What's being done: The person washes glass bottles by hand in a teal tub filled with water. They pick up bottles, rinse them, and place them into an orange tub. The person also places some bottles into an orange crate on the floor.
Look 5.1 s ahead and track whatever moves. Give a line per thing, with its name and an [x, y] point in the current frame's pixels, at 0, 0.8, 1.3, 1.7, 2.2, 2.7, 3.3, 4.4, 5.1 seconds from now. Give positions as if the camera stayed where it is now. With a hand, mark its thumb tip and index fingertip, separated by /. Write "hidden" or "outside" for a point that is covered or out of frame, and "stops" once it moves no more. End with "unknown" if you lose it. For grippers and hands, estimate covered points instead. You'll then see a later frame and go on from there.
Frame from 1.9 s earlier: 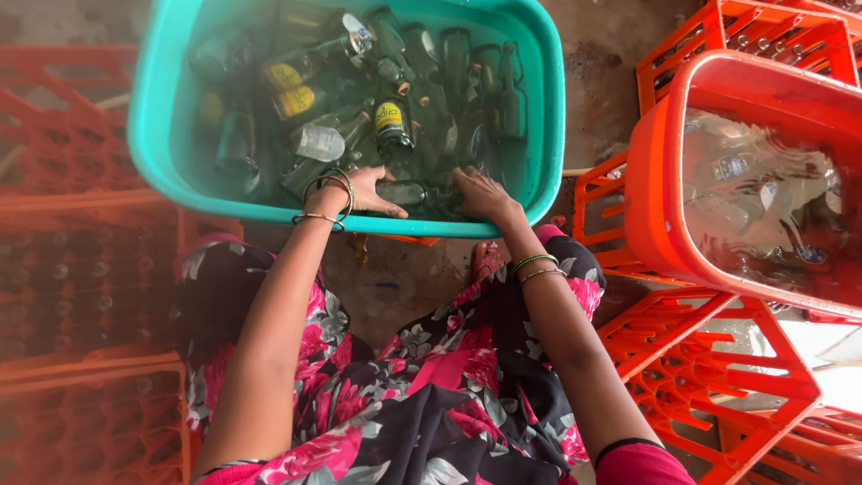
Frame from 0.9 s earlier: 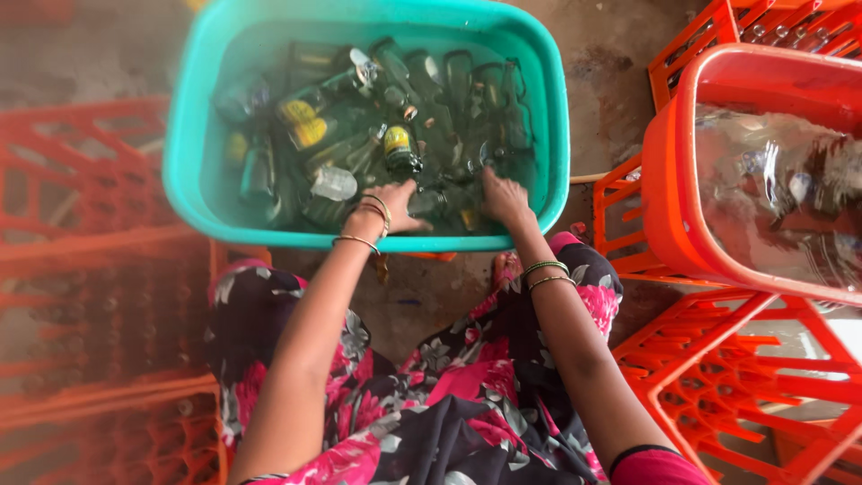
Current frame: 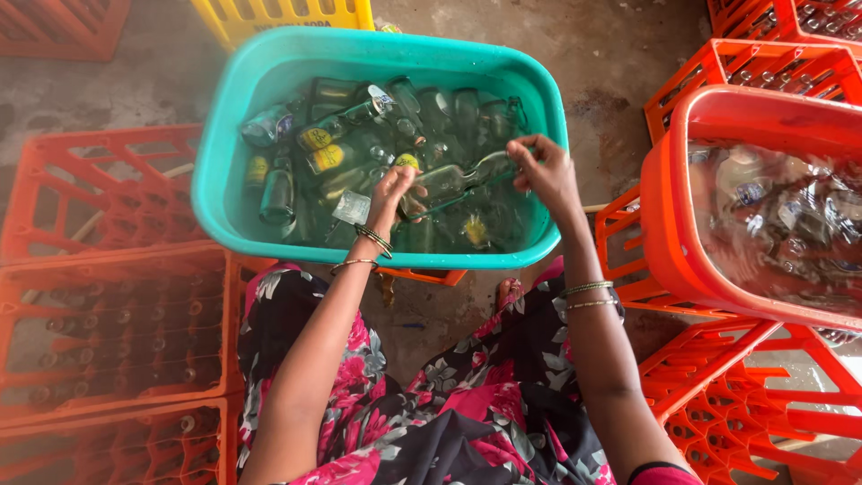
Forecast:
clear glass bottle: [455, 181] [437, 184] [442, 166] [449, 160] [435, 189] [407, 165] [430, 145] [429, 140] [425, 159]
left hand: [408, 172]/[418, 174] [398, 141]/[394, 156] [415, 124]/[399, 139] [431, 113]/[409, 124] [402, 215]/[411, 190] [414, 207]/[384, 167] [430, 208]/[412, 155] [438, 203]/[411, 146] [408, 188]/[414, 153]
right hand: [511, 144]/[512, 148] [476, 216]/[491, 192] [479, 207]/[494, 186] [479, 205]/[495, 186] [489, 127]/[471, 155] [470, 130]/[453, 135] [473, 101]/[452, 103] [453, 134]/[454, 108] [466, 147]/[471, 107]

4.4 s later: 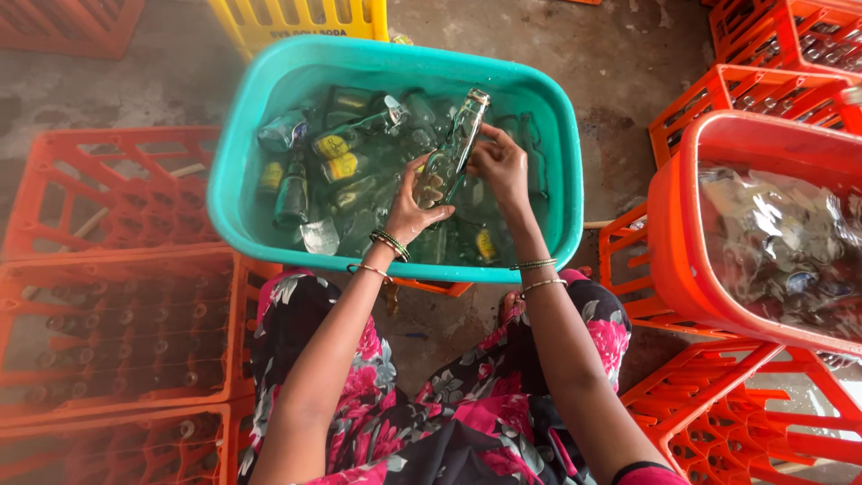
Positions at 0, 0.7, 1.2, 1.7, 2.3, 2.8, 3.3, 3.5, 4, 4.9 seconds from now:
clear glass bottle: [453, 151] [448, 170] [460, 162] [465, 118] [43, 349] outside [197, 478] [199, 471] [204, 456] hidden
glass bottle with yellow label: [425, 187] [425, 187] [425, 187] [425, 187] [425, 187] [425, 187] [425, 187] [425, 187] [445, 179] [476, 182]
left hand: [458, 212]/[435, 156] [430, 197]/[435, 163] [439, 133]/[428, 125] [512, 149]/[505, 128] [75, 370]/[31, 365] outside [188, 421]/[167, 433] [221, 433]/[206, 448] [220, 438]/[210, 448] [458, 229]/[443, 185]
right hand: [477, 146]/[479, 121] [491, 160]/[497, 121] [507, 188]/[507, 168] [506, 181]/[494, 165] [486, 239]/[471, 216] [491, 227]/[478, 213] [400, 177]/[389, 163] [378, 188]/[366, 164] [441, 193]/[470, 166] [519, 170]/[521, 138]

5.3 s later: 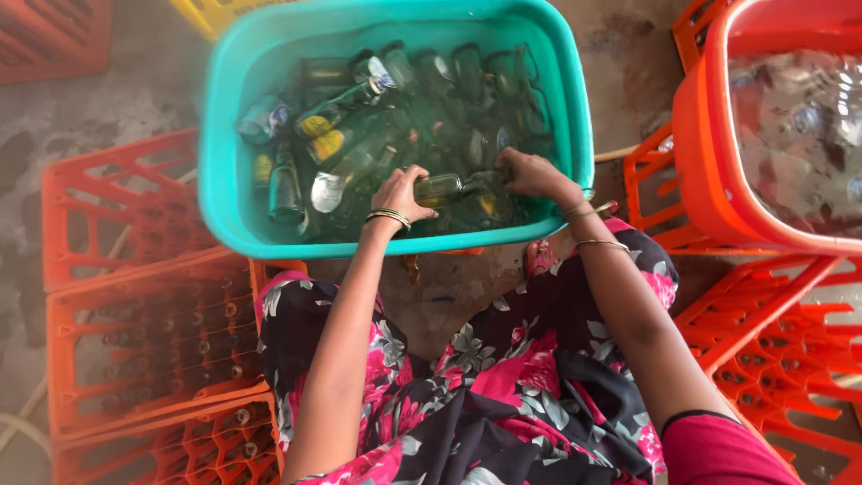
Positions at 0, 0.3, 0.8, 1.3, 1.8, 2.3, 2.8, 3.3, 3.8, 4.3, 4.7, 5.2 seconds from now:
glass bottle with yellow label: [458, 187] [464, 188] [462, 186] [467, 140] [433, 164] [467, 152] [573, 111] [603, 108] [623, 102] [619, 125] [634, 107] [642, 101]
left hand: [433, 215]/[422, 173] [435, 213]/[421, 171] [436, 209]/[419, 164] [424, 176]/[425, 150] [367, 151]/[375, 159] [402, 145]/[426, 163] [510, 78]/[491, 105] [554, 61]/[520, 80] [564, 49]/[527, 69] [522, 98]/[526, 130] [566, 65]/[537, 84] [593, 56]/[554, 60]
right hand: [500, 188]/[496, 163] [510, 190]/[503, 166] [510, 190]/[513, 169] [506, 108]/[510, 85] [487, 129]/[490, 128] [532, 122]/[533, 121] [621, 119]/[625, 96] [630, 127]/[623, 113] [626, 139]/[641, 100] [644, 132]/[666, 89] [639, 136]/[662, 100] [641, 136]/[662, 101]

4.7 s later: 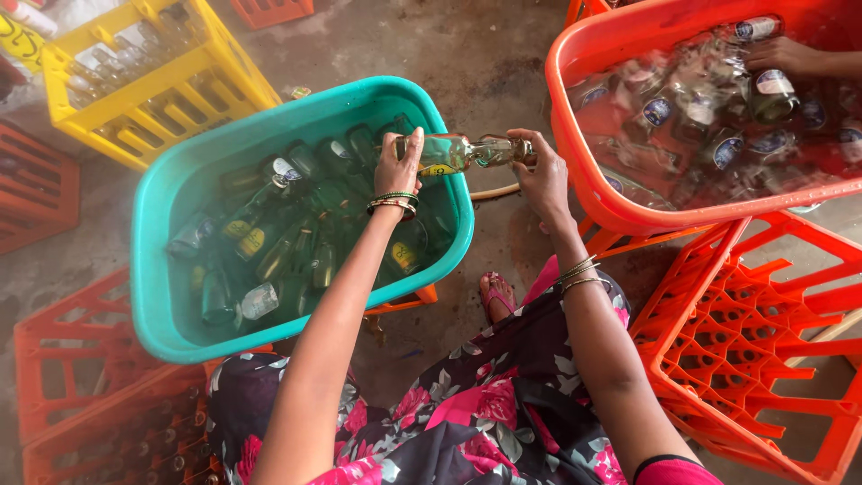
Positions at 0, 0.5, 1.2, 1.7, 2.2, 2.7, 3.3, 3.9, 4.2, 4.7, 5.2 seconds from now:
glass bottle with yellow label: [462, 154] [467, 147] [465, 167] [472, 149] [475, 143] [483, 139] [377, 246] [393, 252] [398, 256] [392, 239] [364, 219]
left hand: [420, 130]/[410, 148] [437, 117]/[415, 127] [411, 148]/[425, 173] [432, 122]/[423, 141] [443, 111]/[426, 125] [472, 114]/[431, 112] [367, 271]/[347, 242] [390, 269]/[362, 260] [391, 282]/[372, 251] [407, 258]/[382, 242] [385, 227]/[359, 227]
right hand: [511, 166]/[513, 133] [513, 166]/[516, 134] [526, 155]/[512, 128] [528, 156]/[524, 137] [528, 156]/[527, 137] [525, 157]/[526, 138] [422, 226]/[396, 214] [428, 237]/[417, 219] [429, 228]/[421, 214] [421, 217]/[412, 200] [383, 187]/[373, 194]

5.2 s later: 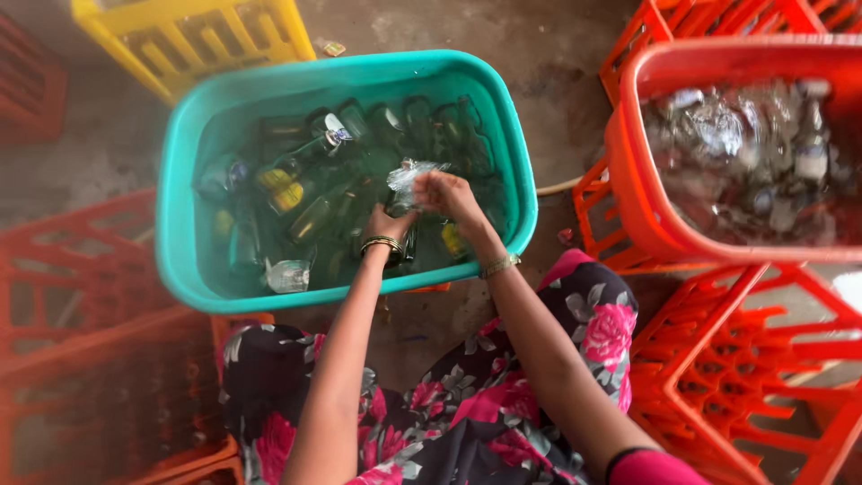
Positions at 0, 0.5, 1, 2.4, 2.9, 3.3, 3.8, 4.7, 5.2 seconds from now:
glass bottle with yellow label: [405, 195] [438, 208] [436, 215] [430, 223] [440, 216] [433, 165] [431, 156] [483, 177] [515, 195]
left hand: [427, 207]/[394, 202] [422, 230]/[428, 197] [429, 236]/[418, 206] [415, 249]/[410, 209] [408, 231]/[409, 201] [448, 211]/[424, 177] [359, 169]/[373, 161] [435, 155]/[431, 157] [471, 162]/[481, 189]
right hand: [435, 166]/[421, 171] [456, 204]/[450, 198] [471, 214]/[470, 201] [473, 221]/[467, 209] [479, 230]/[481, 209] [442, 149]/[457, 120] [490, 119]/[497, 115] [551, 138]/[553, 169] [574, 180]/[574, 179]

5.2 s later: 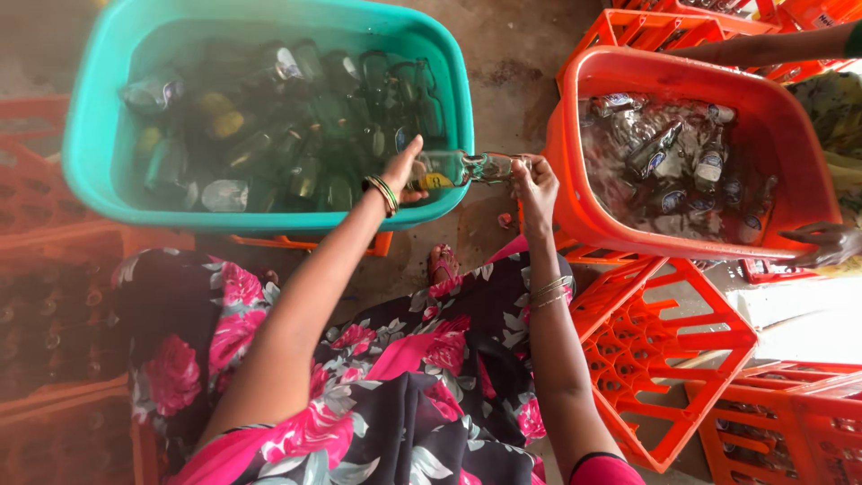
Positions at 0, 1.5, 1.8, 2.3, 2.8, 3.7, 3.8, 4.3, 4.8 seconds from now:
glass bottle with yellow label: [462, 170] [493, 138] [503, 143] [501, 147] [497, 135] [492, 167] [492, 165] [494, 143] [495, 141]
left hand: [424, 130]/[431, 162] [482, 83]/[458, 96] [459, 100]/[455, 120] [461, 110]/[457, 127] [475, 89]/[458, 99] [456, 130]/[454, 154] [457, 128]/[451, 149] [479, 104]/[452, 110] [482, 101]/[454, 102]
right hand: [517, 161]/[518, 162] [538, 162]/[534, 156] [549, 156]/[563, 140] [557, 157]/[559, 147] [546, 159]/[545, 152] [555, 153]/[552, 159] [554, 155]/[550, 159] [551, 156]/[546, 156] [550, 156]/[543, 155]

